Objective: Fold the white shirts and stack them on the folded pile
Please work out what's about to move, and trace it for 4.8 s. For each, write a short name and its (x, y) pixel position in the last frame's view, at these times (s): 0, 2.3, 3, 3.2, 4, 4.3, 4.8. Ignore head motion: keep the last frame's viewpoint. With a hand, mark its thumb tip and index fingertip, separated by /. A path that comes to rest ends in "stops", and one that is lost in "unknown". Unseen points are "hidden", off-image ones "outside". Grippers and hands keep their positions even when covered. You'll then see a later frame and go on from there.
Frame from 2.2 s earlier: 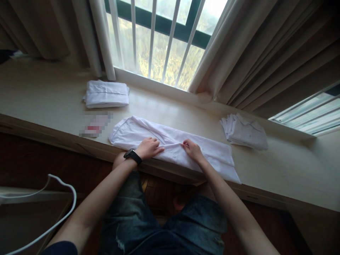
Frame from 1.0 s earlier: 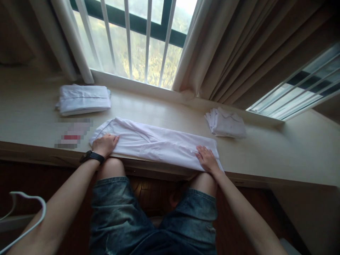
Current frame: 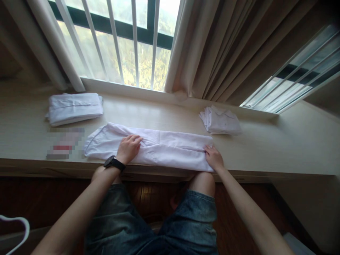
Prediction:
white collared shirt: (153, 147) (150, 146) (144, 145) (137, 145) stops
left hand: (140, 144)/(143, 139) (156, 149)/(159, 144) (155, 147)/(156, 141) (154, 149)/(155, 141) (152, 144)/(153, 137) (154, 148)/(156, 143) (152, 148)/(154, 139)

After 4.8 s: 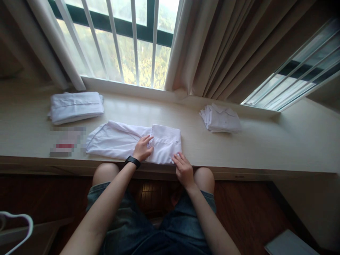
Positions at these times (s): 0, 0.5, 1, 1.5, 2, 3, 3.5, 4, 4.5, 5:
white collared shirt: (137, 143) (138, 143) (139, 143) (137, 142) (136, 141) (134, 143) (138, 139) (138, 140) (138, 141) (160, 149)
left hand: (152, 147)/(153, 138) (160, 131)/(152, 125) (153, 128)/(150, 127) (149, 124)/(147, 124) (157, 134)/(156, 129) (169, 166)/(175, 160) (135, 159)/(139, 152) (139, 151)/(133, 144) (127, 150)/(119, 143) (145, 140)/(148, 138)
right hand: (179, 166)/(170, 158) (180, 168)/(171, 158) (177, 167)/(169, 159) (178, 165)/(174, 157) (177, 166)/(173, 157) (169, 131)/(172, 132) (165, 133)/(167, 134) (155, 133)/(157, 132) (153, 132)/(156, 131) (176, 150)/(180, 153)

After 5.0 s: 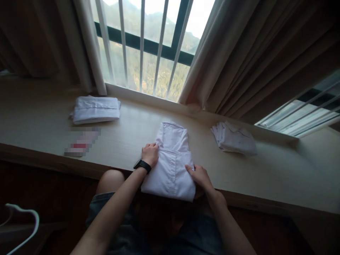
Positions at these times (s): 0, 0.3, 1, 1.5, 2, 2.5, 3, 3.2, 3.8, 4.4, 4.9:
white collared shirt: (171, 161) (172, 162) (171, 163) (169, 164) (173, 158) (173, 157) (174, 166) (172, 180) (171, 170) (172, 155) (158, 153)
left hand: (157, 150)/(159, 148) (166, 140)/(161, 137) (170, 138)/(168, 140) (174, 140)/(171, 133) (175, 144)/(178, 137) (144, 167)/(158, 155) (147, 178)/(160, 170) (150, 187)/(163, 173) (149, 177)/(163, 170) (151, 161)/(158, 155) (164, 178)/(163, 164)
right hand: (187, 165)/(191, 169) (184, 143)/(188, 145) (181, 142)/(180, 143) (176, 143)/(178, 137) (190, 143)/(189, 137) (202, 188)/(194, 171) (200, 192)/(189, 181) (196, 193)/(187, 178) (189, 184)/(179, 180) (176, 195)/(170, 174) (200, 151)/(195, 145)

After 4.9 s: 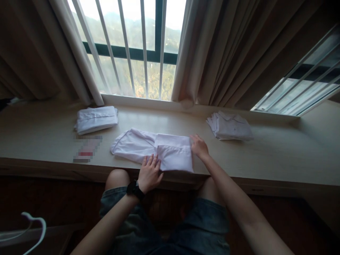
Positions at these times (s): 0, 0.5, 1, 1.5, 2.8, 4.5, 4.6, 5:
white collared shirt: (154, 150) (153, 150) (153, 152) (151, 151) (153, 151) (180, 149) (176, 151) (175, 152)
left hand: (162, 171)/(160, 159) (165, 154)/(165, 146) (148, 162)/(153, 158) (148, 164)/(152, 159) (114, 147)/(108, 146) (178, 153)/(178, 143) (170, 157)/(170, 149) (168, 145)/(168, 137)
right hand: (193, 143)/(189, 138) (174, 157)/(175, 150) (159, 173)/(158, 156) (161, 155)/(161, 149) (154, 149)/(158, 142) unknown

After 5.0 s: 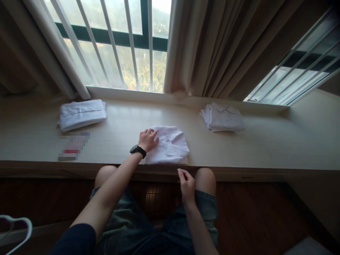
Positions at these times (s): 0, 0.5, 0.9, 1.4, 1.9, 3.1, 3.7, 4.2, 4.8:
left hand: (159, 139)/(159, 131) (146, 143)/(144, 145) (150, 137)/(147, 135) (151, 138)/(148, 139) (148, 148)/(145, 146) (150, 145)/(147, 137) (153, 157)/(155, 147) (159, 154)/(162, 144) (162, 141)/(163, 134)
right hand: (180, 170)/(177, 169) (181, 153)/(182, 154) (181, 148)/(185, 146) (184, 145)/(185, 145) unknown

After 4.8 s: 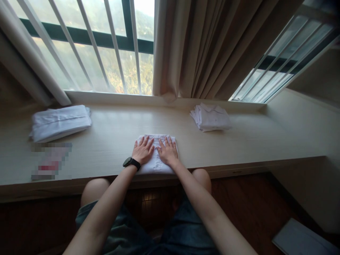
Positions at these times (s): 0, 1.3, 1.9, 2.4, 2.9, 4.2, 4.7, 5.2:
left hand: (155, 146)/(155, 138) (160, 153)/(160, 144) (143, 157)/(142, 148) (140, 144)/(138, 146) (143, 141)/(138, 139) (155, 144)/(155, 137) (147, 164)/(147, 154) (140, 166)/(134, 163)
right hand: (157, 147)/(159, 138) (159, 153)/(159, 144) (168, 163)/(166, 157) (141, 138)/(141, 133) (168, 136)/(167, 135) (165, 142)/(167, 137) (166, 164)/(164, 154) (174, 164)/(176, 157)

